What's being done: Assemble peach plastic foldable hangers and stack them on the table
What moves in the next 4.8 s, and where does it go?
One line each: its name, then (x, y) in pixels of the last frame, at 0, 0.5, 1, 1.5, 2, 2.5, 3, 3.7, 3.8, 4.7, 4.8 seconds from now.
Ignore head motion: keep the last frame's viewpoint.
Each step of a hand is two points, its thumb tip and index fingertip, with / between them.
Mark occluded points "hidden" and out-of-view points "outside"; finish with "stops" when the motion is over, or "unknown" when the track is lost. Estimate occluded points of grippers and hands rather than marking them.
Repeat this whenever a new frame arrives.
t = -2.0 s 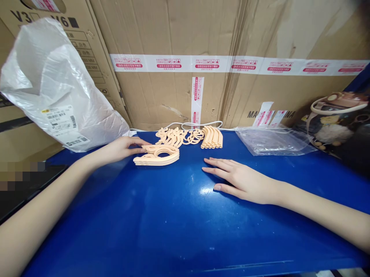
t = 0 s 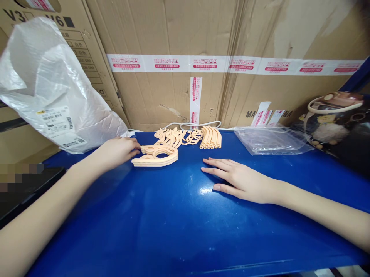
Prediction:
peach curved hanger arm: hidden hidden hidden hidden hidden (219, 132) (209, 171) (211, 180) (210, 181) (211, 194) (210, 194)
peach curved hanger arm: hidden hidden hidden hidden hidden (221, 129) (209, 167) (210, 176) (209, 177) (209, 188) (208, 188)
left hand: (139, 151)/(142, 154) (137, 151)/(140, 152) (200, 186)/(202, 162) (203, 187)/(202, 169) (200, 188)/(200, 169) (200, 187)/(201, 168) (200, 174)/(201, 154) (201, 183)/(199, 182) (201, 184)/(199, 183) (196, 194)/(196, 191) (196, 194)/(195, 192)

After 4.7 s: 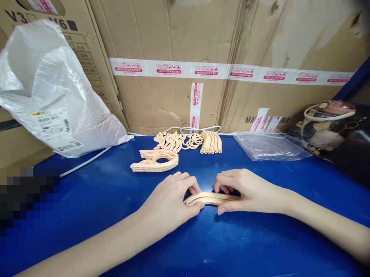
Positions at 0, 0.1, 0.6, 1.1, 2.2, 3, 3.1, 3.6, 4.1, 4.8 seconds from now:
peach hanger hook: hidden hidden hidden (193, 141) (189, 170) (183, 175) stops
pair of small peach hanger clips: hidden hidden hidden hidden hidden hidden hidden hidden (172, 130) (202, 167)
left hand: (198, 201)/(198, 199) (199, 202)/(198, 199) (198, 203)/(197, 197) (195, 199)/(194, 194) (189, 164)/(170, 168) (180, 133)/(163, 138) (182, 134)/(165, 138) (179, 138)/(167, 141) (177, 131)/(169, 135) (213, 157)/(207, 160)
right hand: (218, 213)/(221, 197) (216, 201)/(218, 194) (209, 158)/(209, 159) (195, 140)/(199, 141) (197, 179)/(197, 182) (193, 184)/(197, 182) (200, 184)/(203, 184) (222, 182)/(223, 186) (225, 180)/(223, 183) (215, 147)/(208, 145)

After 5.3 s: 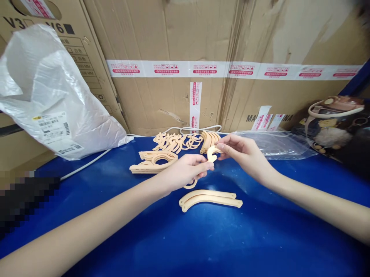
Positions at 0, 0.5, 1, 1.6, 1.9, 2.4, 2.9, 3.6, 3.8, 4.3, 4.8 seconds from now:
peach hanger hook: (190, 185) (190, 185) (190, 185) (190, 185) (190, 185) (190, 185) (190, 185) (187, 182) (187, 181) (195, 177) (223, 192)
pair of small peach hanger clips: (210, 155) (210, 159) (212, 160) (216, 167) (217, 168) (218, 168) (214, 169) stops
left hand: (216, 166)/(212, 173) (212, 168)/(209, 171) (215, 168)/(212, 173) (208, 177)/(211, 172) (213, 182)/(213, 171) (215, 185)/(214, 173) (202, 167)/(205, 165) (184, 187)/(188, 186) (183, 184)/(185, 186) (191, 185)/(193, 187) (208, 207)/(215, 197)
right hand: (217, 146)/(217, 148) (218, 156)/(220, 155) (220, 161)/(221, 158) (221, 165)/(219, 165) (222, 166)/(221, 166) (222, 165)/(220, 164) (228, 151)/(225, 154) (219, 172)/(217, 176) (219, 172)/(216, 175) (222, 169)/(223, 177) (217, 180)/(213, 179)

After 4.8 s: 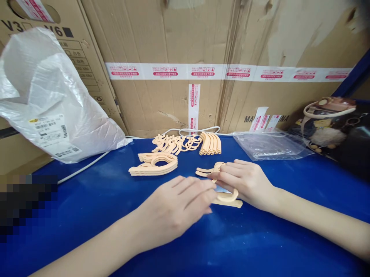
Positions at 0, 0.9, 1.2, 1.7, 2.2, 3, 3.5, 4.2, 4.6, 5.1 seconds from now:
peach curved hanger arm: (223, 202) (212, 200) (216, 203) (181, 188) (174, 188) (176, 185) (179, 184) (175, 183) (170, 180) (175, 183)
peach hanger hook: (223, 192) (218, 164) (213, 164) (208, 165) (209, 166) (214, 161) (208, 165) (210, 163) (209, 167) (212, 161)
left hand: (208, 207)/(215, 197) (197, 205)/(188, 208) (198, 204)/(192, 209) (176, 159)/(175, 172) (189, 186)/(182, 194) (193, 186)/(196, 190) (196, 192)/(199, 186) (191, 191)/(196, 184) (191, 183)/(194, 173) (195, 187)/(197, 178)
right hand: (216, 181)/(212, 180) (215, 168)/(212, 180) (208, 171)/(206, 182) (204, 168)/(200, 182) (204, 170)/(201, 178) (209, 168)/(206, 168) (207, 173)/(201, 154) (208, 170)/(204, 147) (206, 174)/(203, 154) (210, 166)/(209, 149)

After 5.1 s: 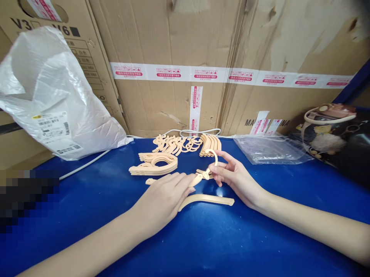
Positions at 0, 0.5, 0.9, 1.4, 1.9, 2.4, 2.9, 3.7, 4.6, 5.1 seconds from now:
peach curved hanger arm: (175, 183) (179, 183) (176, 185) (178, 185) (176, 185) (175, 185) (176, 185) (175, 185) (179, 199) (176, 205)
peach curved hanger arm: (206, 199) (206, 199) (206, 199) (206, 199) (206, 199) (206, 199) (206, 199) (206, 199) (202, 200) (219, 190)
peach hanger hook: (213, 163) (211, 163) (211, 166) (211, 167) (214, 165) (212, 164) (212, 165) (211, 166) (199, 158) (194, 161)
left hand: (195, 188)/(197, 180) (194, 190)/(200, 181) (195, 193)/(200, 182) (193, 194)/(201, 184) (191, 194)/(200, 183) (187, 190)/(198, 182) (187, 191)/(198, 182) (187, 191)/(198, 182) (202, 175)/(197, 179) (201, 174)/(202, 184)
right hand: (211, 168)/(209, 151) (209, 169)/(206, 155) (208, 172)/(206, 158) (208, 173)/(204, 156) (211, 170)/(207, 149) (211, 169)/(206, 149) (211, 170)/(205, 149) (211, 172)/(204, 151) (205, 202)/(202, 201) (219, 188)/(212, 190)

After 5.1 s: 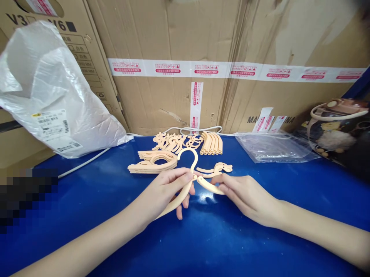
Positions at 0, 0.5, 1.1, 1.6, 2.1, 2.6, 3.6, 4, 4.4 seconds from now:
peach curved hanger arm: (173, 205) (169, 220) (173, 217) (176, 214) (165, 203) (168, 201) (219, 206) (222, 200) (220, 200)
peach curved hanger arm: (219, 190) (220, 193) (220, 199) (220, 200) (224, 191) (214, 173) (216, 174) (220, 166) (218, 170)
peach hanger hook: (193, 159) (198, 169) (199, 166) (199, 165) (208, 175) (204, 173) (215, 182) (215, 172) (215, 176)
pair of small peach hanger clips: (215, 169) (215, 169) (215, 169) (215, 169) (215, 169) (215, 169) (214, 188) (197, 183) (193, 183)
left hand: (200, 173)/(201, 183) (202, 181)/(210, 186) (205, 184)/(209, 190) (205, 188)/(205, 205) (203, 202)/(192, 213) (206, 205)/(196, 212) (208, 214)/(225, 201) (203, 207)/(198, 203) (189, 196)/(192, 198)
right hand: (219, 188)/(212, 190) (216, 198)/(203, 186) (215, 205)/(205, 193) (216, 205)/(205, 199) (214, 206)/(215, 191) (217, 199)/(206, 187) (220, 176)/(221, 175) (220, 169)/(218, 168) (219, 177)/(216, 174)

